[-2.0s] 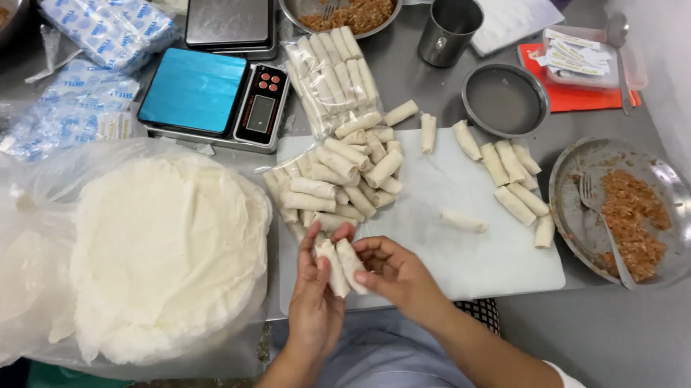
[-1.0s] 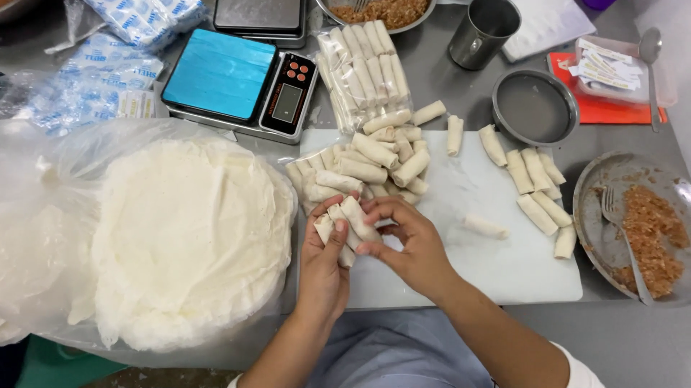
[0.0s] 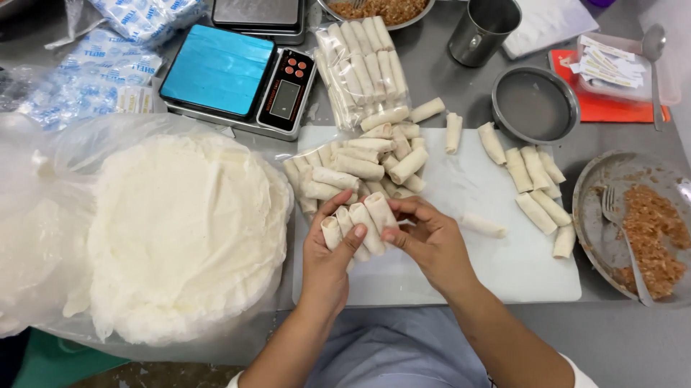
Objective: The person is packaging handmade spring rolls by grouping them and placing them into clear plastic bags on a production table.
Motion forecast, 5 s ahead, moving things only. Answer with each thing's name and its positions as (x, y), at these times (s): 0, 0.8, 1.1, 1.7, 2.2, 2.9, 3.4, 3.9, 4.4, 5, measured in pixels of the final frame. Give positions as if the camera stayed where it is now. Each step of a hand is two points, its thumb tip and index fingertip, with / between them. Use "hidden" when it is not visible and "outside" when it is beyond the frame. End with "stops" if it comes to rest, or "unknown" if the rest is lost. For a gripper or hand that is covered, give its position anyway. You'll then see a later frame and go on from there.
bunch of spring rolls: (358, 225) (336, 247) (337, 236) (376, 246) (563, 246) (576, 299) (512, 320) (525, 333) (545, 338) (537, 317)
clear plastic bag: hidden hidden hidden (434, 241) (451, 245) (459, 256) (502, 266) (547, 271) (541, 261) (526, 272)
left hand: (367, 223)/(348, 193) (337, 238)/(322, 211) (339, 228)/(321, 202) (375, 243)/(358, 212) (433, 263)/(434, 267) (402, 255)/(400, 269) (476, 311)/(502, 288) (528, 298)/(558, 281) (516, 326)/(538, 311) (541, 362)/(586, 334)
right hand: (381, 233)/(385, 204) (357, 182)/(353, 164) (387, 197)/(382, 171) (404, 256)/(404, 218) (560, 264)/(593, 226) (579, 326)/(609, 283) (520, 343)/(524, 293) (543, 356)/(531, 329) (557, 361)/(555, 329) (536, 360)/(578, 324)

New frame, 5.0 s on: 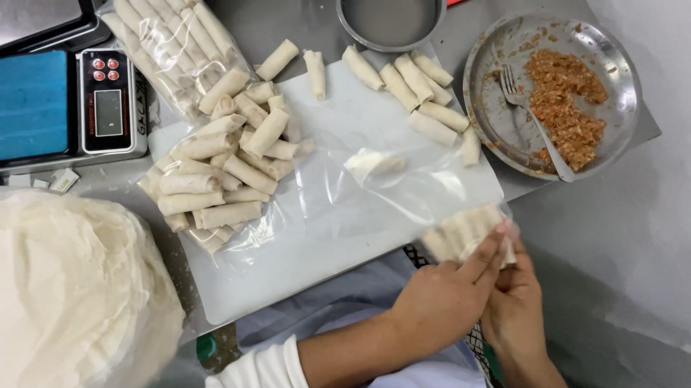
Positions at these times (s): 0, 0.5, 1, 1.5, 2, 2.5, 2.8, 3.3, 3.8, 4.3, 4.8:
bunch of spring rolls: (468, 237) (452, 201) (425, 175) (387, 270) (231, 289) (217, 280) (234, 260) (224, 267) (298, 276) (321, 285) (246, 230)
clear plastic bag: (437, 199) (454, 203) (445, 226) (432, 287) (286, 283) (261, 268) (272, 241) (254, 250) (318, 274) (331, 285) (257, 272)
single spring roll: (413, 79) (413, 79) (413, 79) (413, 79) (413, 79) (419, 99) (420, 190) (412, 184) (364, 234) (351, 241) (292, 204)
single spring roll: (433, 128) (433, 128) (433, 128) (433, 128) (422, 134) (420, 178) stops
left hand: (471, 286)/(503, 243) (476, 299)/(514, 282) (467, 368)/(503, 360) (362, 262)/(390, 240) (204, 272)/(236, 235) (197, 267)/(222, 226) (209, 247)/(261, 212) (200, 259)/(230, 215) (279, 251)/(317, 215) (288, 246)/(343, 229) (248, 224)/(236, 185)
right hand: (475, 281)/(508, 229) (444, 259)/(477, 200) (419, 219)/(470, 143) (402, 290)/(384, 225) (414, 142)/(433, 130) (412, 117)/(416, 90) (421, 199)/(417, 182) (414, 200)/(410, 173) (387, 233)/(371, 238) (382, 251)/(390, 231) (407, 165)/(406, 141)

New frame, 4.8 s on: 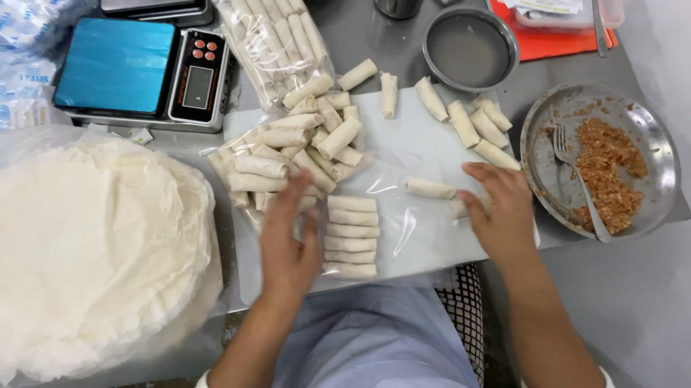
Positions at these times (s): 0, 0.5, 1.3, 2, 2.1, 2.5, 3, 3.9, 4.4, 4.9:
bunch of spring rolls: hidden (267, 177) (374, 225) (383, 213) (380, 225) (379, 219) (375, 230) (354, 229) (350, 225) (373, 234)
single spring roll: (431, 189) (441, 180) (382, 223) hidden hidden hidden hidden hidden hidden hidden
left hand: (308, 212)/(309, 174) (285, 184)/(258, 165) (375, 219)/(383, 195) (399, 217)/(392, 184) (396, 220)/(392, 194) (403, 224)/(391, 190) (385, 222)/(379, 196) (366, 230)/(344, 195) (361, 227)/(341, 189) (373, 245)/(356, 201)
right hand: (459, 191)/(463, 169) (438, 194)/(442, 175) (443, 150)/(459, 154) (399, 237)/(408, 203) (414, 231)/(408, 216) (444, 207)/(446, 184) (431, 189)/(437, 196) (390, 245)/(376, 209) (423, 202)/(429, 172) (409, 257)/(422, 209)

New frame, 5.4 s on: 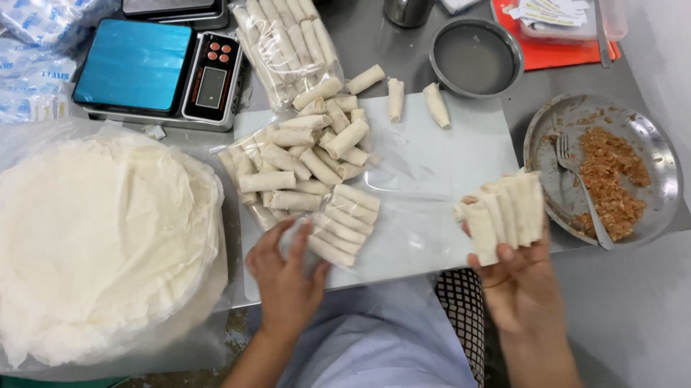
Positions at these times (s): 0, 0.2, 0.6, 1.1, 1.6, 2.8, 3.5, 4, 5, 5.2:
bunch of spring rolls: (343, 225) (343, 225) (343, 225) (352, 237) (361, 242) (340, 237) stops
bunch of spring rolls: (503, 214) (509, 225) (477, 324) (441, 310) (435, 317) (388, 271) stops
bunch of spring rolls: hidden hidden hidden hidden hidden hidden hidden (354, 239) (297, 219) (315, 211)
clear plastic bag: (383, 246) (383, 246) (376, 243) (381, 266) (387, 273) (381, 256) (368, 261) stops
single spring roll: (481, 209) (481, 209) (481, 209) (481, 209) (481, 209) (481, 209) (479, 215) (407, 231) hidden hidden
left hand: (327, 261)/(307, 224) (375, 306)/(360, 266) (418, 294)/(418, 301) (422, 328)/(411, 343) (425, 340)/(423, 338) (429, 335)/(429, 338) (276, 200)/(277, 175) (354, 232)/(370, 208) (297, 211)/(300, 187) (304, 210)/(305, 185)
right hand: (496, 250)/(528, 186) (504, 261)/(541, 205) (505, 356)/(469, 279) (440, 344)/(460, 284) (449, 341)/(453, 293) (436, 257)/(475, 233) (475, 223)/(483, 204) (402, 248)/(409, 209) (344, 160)/(336, 145) (334, 202)/(333, 181)

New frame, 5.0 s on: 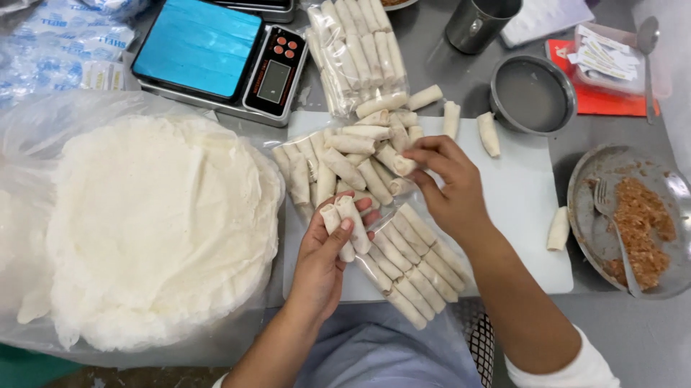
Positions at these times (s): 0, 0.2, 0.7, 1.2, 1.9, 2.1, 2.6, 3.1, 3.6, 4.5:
bunch of spring rolls: (345, 226) (365, 221) (345, 235) (341, 216) (331, 228) (335, 226) (371, 232) (439, 255) (577, 255) (609, 269)
clear plastic bag: hidden hidden hidden hidden hidden hidden hidden (449, 206) (449, 206) (480, 235)
left hand: (350, 219)/(351, 194) (357, 218)/(356, 192) (343, 222)/(346, 199) (350, 213)/(328, 187) (335, 217)/(321, 192) (334, 215)/(322, 193) (374, 228)/(351, 197) (427, 258)/(421, 226) (450, 183)/(443, 149) (481, 279)/(503, 247)
right hand: (403, 174)/(397, 158) (386, 214)/(386, 193) (352, 150)/(350, 133) (373, 217)/(379, 198) (367, 192)/(374, 165) (372, 180)/(387, 155) (396, 245)/(405, 200) (417, 295)/(471, 231) (591, 280)/(586, 234) (621, 292)/(635, 252)

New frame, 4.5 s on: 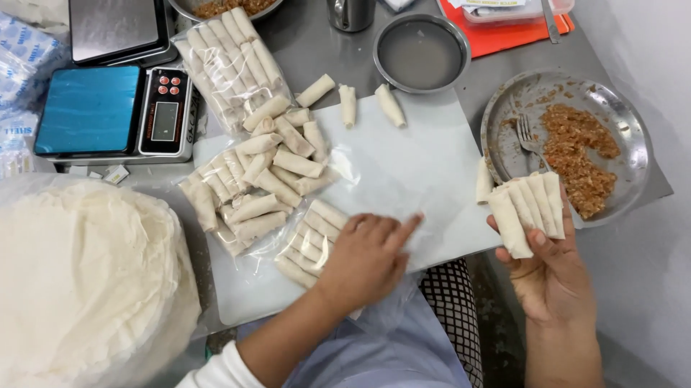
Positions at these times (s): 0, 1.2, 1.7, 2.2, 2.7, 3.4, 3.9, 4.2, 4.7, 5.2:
bunch of spring rolls: (527, 211) (530, 228) (533, 233) (487, 270) (462, 246) (450, 229) (441, 222) (409, 259) (262, 324) (244, 321)
clear plastic bag: (399, 210) (385, 197) (409, 187) (407, 195) (420, 196) (437, 221) (456, 248) (442, 282) (309, 305) (291, 304)
single spring roll: (298, 164) (298, 164) (298, 164) (298, 164) (298, 164) (298, 164) (298, 164) (298, 164) (295, 162) (370, 183)
left hand: (406, 254)/(420, 216) (346, 170)/(346, 157) (444, 221)/(439, 218) (420, 238)/(424, 223) (422, 254)/(447, 213) (462, 297)/(493, 271) (443, 346)/(472, 339) (362, 260)/(389, 226) (220, 302)/(244, 273) (199, 302)/(236, 263)
right hand: (535, 233)/(553, 185) (528, 255)/(560, 205) (532, 259)/(565, 210) (501, 301)/(495, 229) (471, 269)/(472, 213) (458, 249)/(482, 207) (438, 265)/(484, 186) (420, 281)/(417, 217) (302, 179)/(305, 158) (372, 175)/(362, 173)

